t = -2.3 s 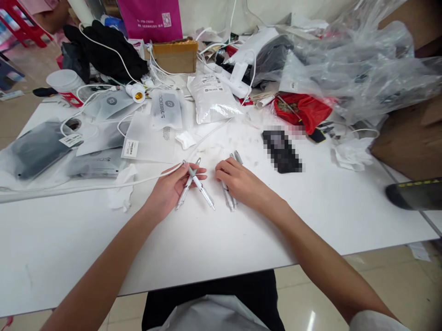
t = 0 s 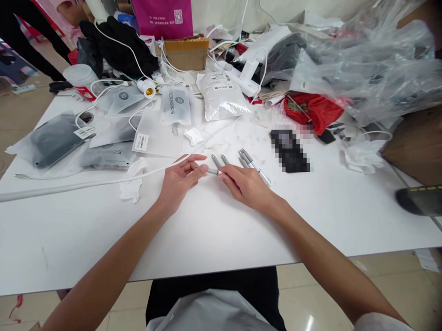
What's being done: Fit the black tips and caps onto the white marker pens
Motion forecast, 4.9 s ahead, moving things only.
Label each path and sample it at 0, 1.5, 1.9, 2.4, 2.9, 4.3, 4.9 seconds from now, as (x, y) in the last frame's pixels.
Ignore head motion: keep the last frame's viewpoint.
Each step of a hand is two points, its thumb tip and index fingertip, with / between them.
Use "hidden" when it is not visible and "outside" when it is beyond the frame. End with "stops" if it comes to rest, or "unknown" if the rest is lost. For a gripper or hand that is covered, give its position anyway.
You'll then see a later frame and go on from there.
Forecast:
white and grey pen (main barrel): (217, 172) (220, 169) (246, 158) (245, 161) (247, 159) (253, 162) (253, 162)
grey pen grip with tip: (207, 170) (196, 172) (190, 167) (190, 169) (187, 166) (195, 166) (199, 165)
thin black pen refill: hidden (213, 169) (217, 162) (218, 163) (219, 161) (227, 154) (228, 154)
left hand: (211, 167)/(207, 158) (211, 171)/(212, 172) (201, 165)/(202, 164) (205, 166)/(205, 168) (203, 164)/(202, 165) (202, 166)/(209, 157) (202, 166)/(206, 164)
right hand: (221, 176)/(218, 175) (227, 170)/(215, 167) (235, 161)/(230, 160) (235, 162)/(230, 161) (236, 161)/(231, 160) (242, 156)/(234, 156) (242, 156)/(235, 156)

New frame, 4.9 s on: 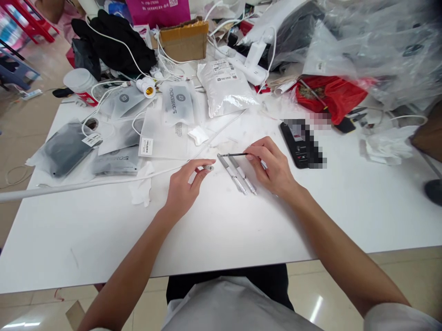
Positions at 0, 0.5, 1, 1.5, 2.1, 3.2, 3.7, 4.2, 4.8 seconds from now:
white and grey pen (main barrel): (262, 163) (259, 169) hidden hidden hidden (259, 163) (259, 163) (276, 155) hidden
grey pen grip with tip: (206, 168) (204, 168) (197, 169) (201, 164) (201, 162) (201, 164) (210, 153) (219, 156) (222, 166)
thin black pen refill: (235, 154) (228, 165) (227, 161) (226, 160) (226, 158) (229, 154) (232, 152) (246, 137) (240, 149)
left hand: (209, 169)/(213, 166) (208, 168)/(210, 166) (204, 166)/(207, 163) (201, 165)/(206, 160) (199, 163)/(201, 160) (206, 166)/(206, 158) (209, 156)/(207, 159) (221, 164)/(215, 158) (224, 169)/(220, 165)
right hand: (250, 157)/(242, 157) (246, 163)/(238, 163) (247, 160)/(240, 159) (245, 160)/(240, 159) (246, 160)/(240, 159) (247, 157)/(241, 157) (248, 155)/(241, 155) (264, 146)/(255, 147) (251, 159)/(245, 158)

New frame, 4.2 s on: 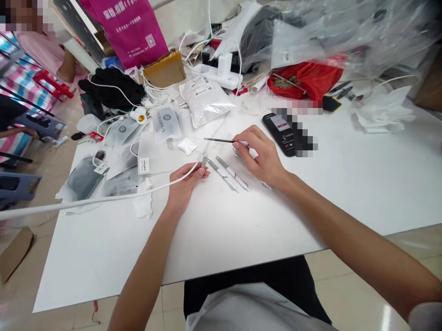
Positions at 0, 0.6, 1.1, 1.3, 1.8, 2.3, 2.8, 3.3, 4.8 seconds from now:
grey pen grip with tip: (204, 163) (207, 171) (212, 173) (211, 173) (211, 176) (210, 170) (208, 173) hidden (195, 181)
thin black pen refill: (221, 141) (217, 153) (210, 155) (209, 160) (206, 163) (207, 155) (207, 156) (204, 163) (215, 164)
left hand: (206, 170)/(202, 165) (208, 173)/(206, 171) (211, 176)/(209, 171) (211, 175)/(210, 172) (213, 177)/(213, 173) (216, 181)/(214, 161) (209, 174)/(209, 169) (200, 169)/(200, 164) (194, 168)/(196, 165)
right hand: (237, 146)/(232, 148) (227, 160)/(223, 160) (219, 168)/(218, 170) (219, 172)/(215, 172) (217, 175)/(215, 174) (216, 169)/(218, 170) (217, 167)/(216, 169) (214, 174)/(212, 176) (226, 164)/(222, 167)

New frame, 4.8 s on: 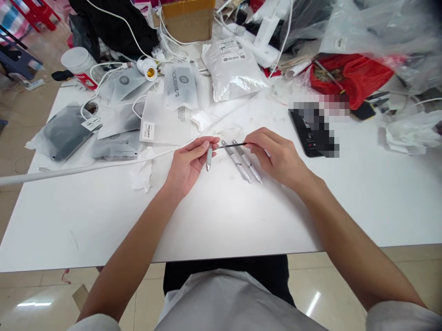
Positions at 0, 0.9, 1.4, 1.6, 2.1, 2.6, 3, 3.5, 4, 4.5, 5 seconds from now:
white and grey pen (main barrel): hidden hidden hidden hidden hidden (242, 151) (246, 154) (246, 158) (240, 156) (236, 165) (235, 168)
grey pen grip with tip: (209, 158) (211, 176) hidden hidden hidden hidden hidden (209, 174) (213, 175) (217, 175) (218, 178)
thin black pen refill: (235, 144) (234, 155) (229, 165) (224, 162) (213, 156) (210, 152) (209, 155) (213, 154) (209, 153) (219, 158) (221, 158)
left hand: (211, 143)/(215, 140) (227, 163)/(225, 158) (228, 168)/(227, 167) (231, 168)/(227, 170) (219, 155)/(228, 156) (228, 148)/(229, 145) (230, 149)/(230, 146) (230, 153)/(228, 147) (228, 154)/(224, 145) (234, 156)/(237, 158) (236, 159)/(239, 162)
right hand: (251, 146)/(243, 149) (257, 149)/(242, 154) (246, 161)/(231, 166) (239, 165)/(228, 168) (248, 150)/(239, 148) (240, 156)/(233, 151) (238, 157)/(236, 155) (238, 161)/(235, 157) (239, 158)/(233, 156) (231, 169)/(223, 162) (229, 172)/(223, 164)

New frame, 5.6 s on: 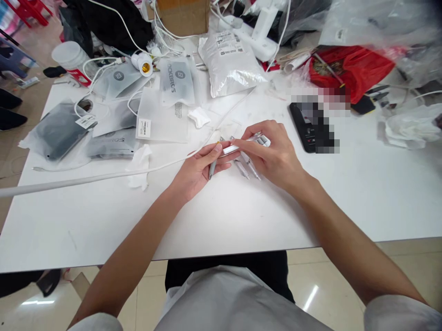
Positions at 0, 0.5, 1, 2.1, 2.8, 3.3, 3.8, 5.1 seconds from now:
white and grey pen (main barrel): (240, 144) (247, 145) (257, 133) (252, 152) (256, 145) (266, 141) (267, 139) (255, 151)
thin black pen refill: (220, 154) (221, 153) (219, 149) (220, 153) hidden hidden (215, 154) (212, 164)
left hand: (226, 145)/(231, 144) (232, 153)/(235, 153) (229, 149)/(231, 149) (235, 155)/(235, 150) (230, 150)/(234, 145) (230, 149)/(234, 145) (229, 152)/(233, 138) (230, 159)/(234, 150)
right hand: (245, 147)/(231, 145) (251, 147)/(237, 148) (249, 140)/(246, 134) (235, 156)/(230, 153) (232, 154)/(238, 157) (235, 152)/(239, 152) (237, 148)/(240, 149) (232, 161)/(236, 163)

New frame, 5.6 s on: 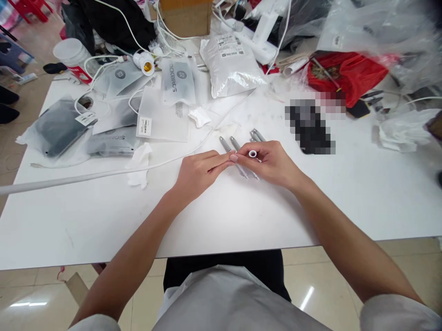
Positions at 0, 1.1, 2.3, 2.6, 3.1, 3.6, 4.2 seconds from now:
white and grey pen (main barrel): (254, 154) (247, 147) (235, 150) (230, 154) stops
thin black pen refill: hidden (209, 163) (221, 155) hidden hidden hidden hidden
left hand: (232, 162)/(236, 156) (232, 155)/(236, 154) (221, 157)/(228, 154) (222, 157)/(228, 150) (224, 158)/(226, 154) (225, 157)/(223, 157) (226, 159)/(224, 158)
right hand: (230, 160)/(237, 166) (235, 150)/(244, 152) (240, 151)/(231, 150) (238, 154)/(227, 152) (234, 157)/(228, 152) (234, 158)/(232, 158) (233, 161)/(232, 162)

